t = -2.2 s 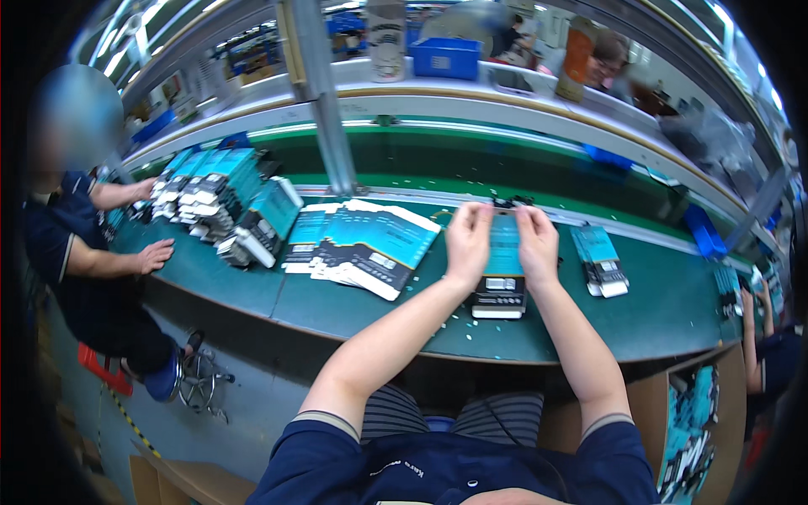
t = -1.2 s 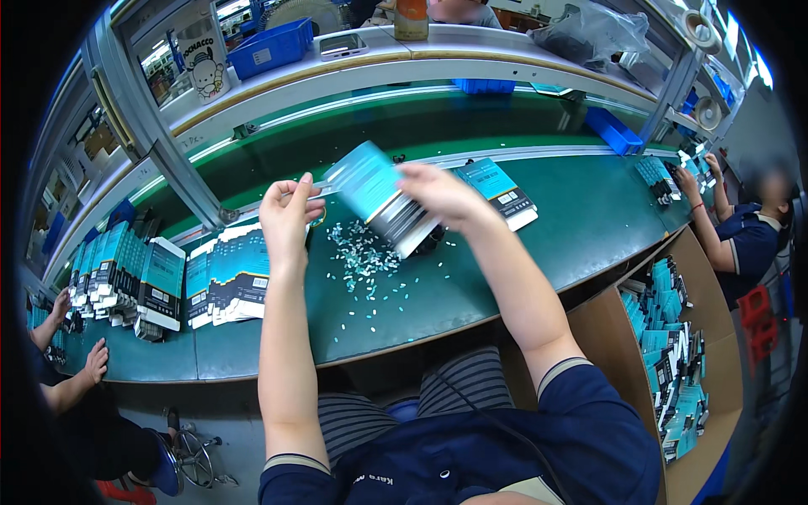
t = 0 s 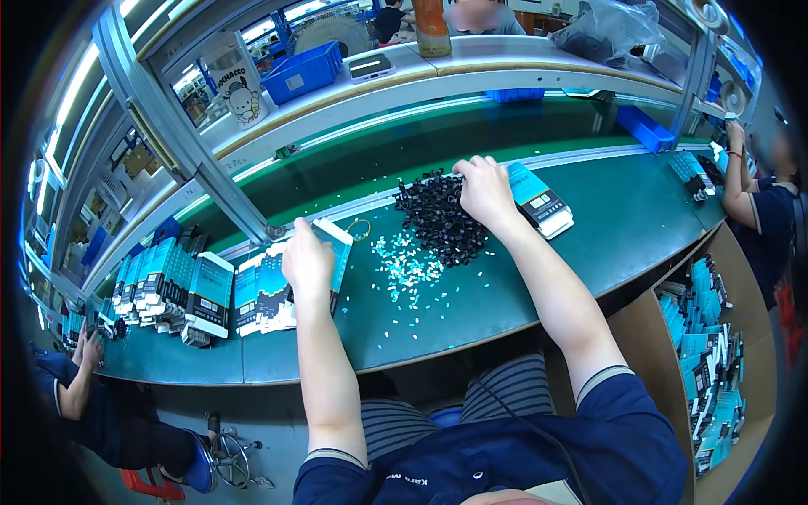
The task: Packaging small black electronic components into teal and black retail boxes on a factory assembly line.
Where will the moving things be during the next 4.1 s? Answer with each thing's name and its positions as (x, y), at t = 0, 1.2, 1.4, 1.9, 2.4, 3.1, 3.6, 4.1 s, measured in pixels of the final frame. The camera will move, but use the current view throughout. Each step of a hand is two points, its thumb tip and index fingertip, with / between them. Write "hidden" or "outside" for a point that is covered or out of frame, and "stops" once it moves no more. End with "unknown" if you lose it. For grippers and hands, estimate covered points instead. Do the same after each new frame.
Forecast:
teal and black retail box: (323, 265) (432, 259) (428, 254) (426, 260) (435, 259) (450, 271) (450, 235) (474, 223)
left hand: (327, 247)/(302, 231) (417, 222)/(424, 207) (416, 220)/(422, 203) (415, 222)/(419, 202) (410, 217)/(419, 204) (409, 235)/(402, 235) (352, 313)/(351, 323) (350, 435)/(356, 441)
right hand: (466, 180)/(460, 178) (426, 203)/(425, 189) (426, 201)/(427, 186) (424, 207)/(426, 199) (422, 204)/(415, 192) (408, 231)/(401, 220) (421, 181)/(417, 175) (451, 172)/(444, 165)

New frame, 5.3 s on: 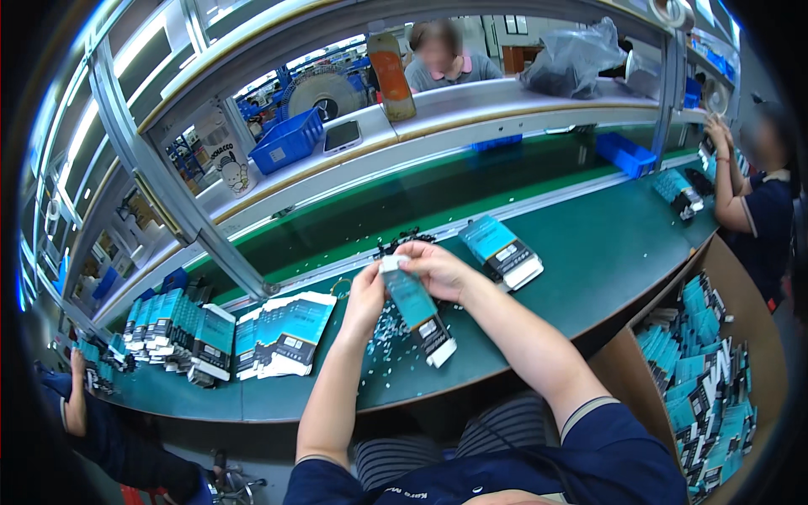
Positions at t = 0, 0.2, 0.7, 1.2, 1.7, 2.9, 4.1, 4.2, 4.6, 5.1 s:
teal and black retail box: (418, 311) (415, 316) (397, 289) (367, 268) (400, 270) (425, 303) (506, 233) (508, 241) (498, 243) (498, 243)
teal and black retail box: (304, 331) (304, 331) (304, 331) (304, 331) (304, 331) (304, 331) (302, 315) (308, 315) (300, 320) (289, 284)
left hand: (386, 266)/(395, 260) (393, 271)/(398, 271) (389, 280)/(416, 277) (343, 253)/(384, 242) (380, 242)/(397, 242) (400, 260)/(393, 259) (339, 285)/(311, 281) (345, 309)/(311, 296) (342, 310)/(306, 299) (336, 260)/(297, 241)
right hand: (403, 264)/(397, 255) (401, 267)/(396, 259) (412, 248)/(410, 233) (392, 266)/(394, 291) (414, 244)/(418, 226) (426, 246)/(425, 243) (502, 212)/(522, 212) (504, 223)/(526, 221) (440, 251)/(446, 230) (433, 265)/(429, 262)

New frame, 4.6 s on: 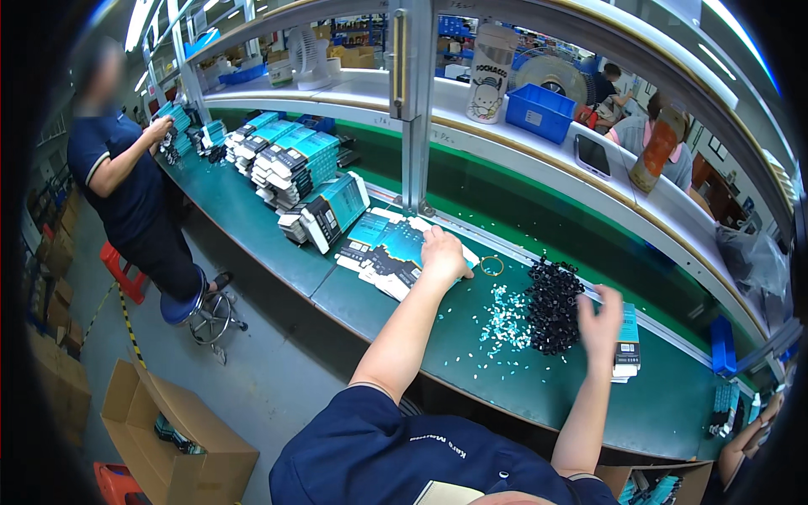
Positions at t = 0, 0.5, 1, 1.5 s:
teal and black retail box: (438, 261) (488, 247) (523, 290) (541, 320)
small black plastic component: hidden (567, 304) (575, 289) (585, 287)
left hand: (470, 277)/(446, 242) (523, 251)/(496, 203) (535, 254)/(539, 253) (552, 290)/(558, 289)
right hand: (583, 306)/(597, 294) (566, 309)/(565, 304) (574, 298)/(576, 294) (592, 295)/(592, 283)

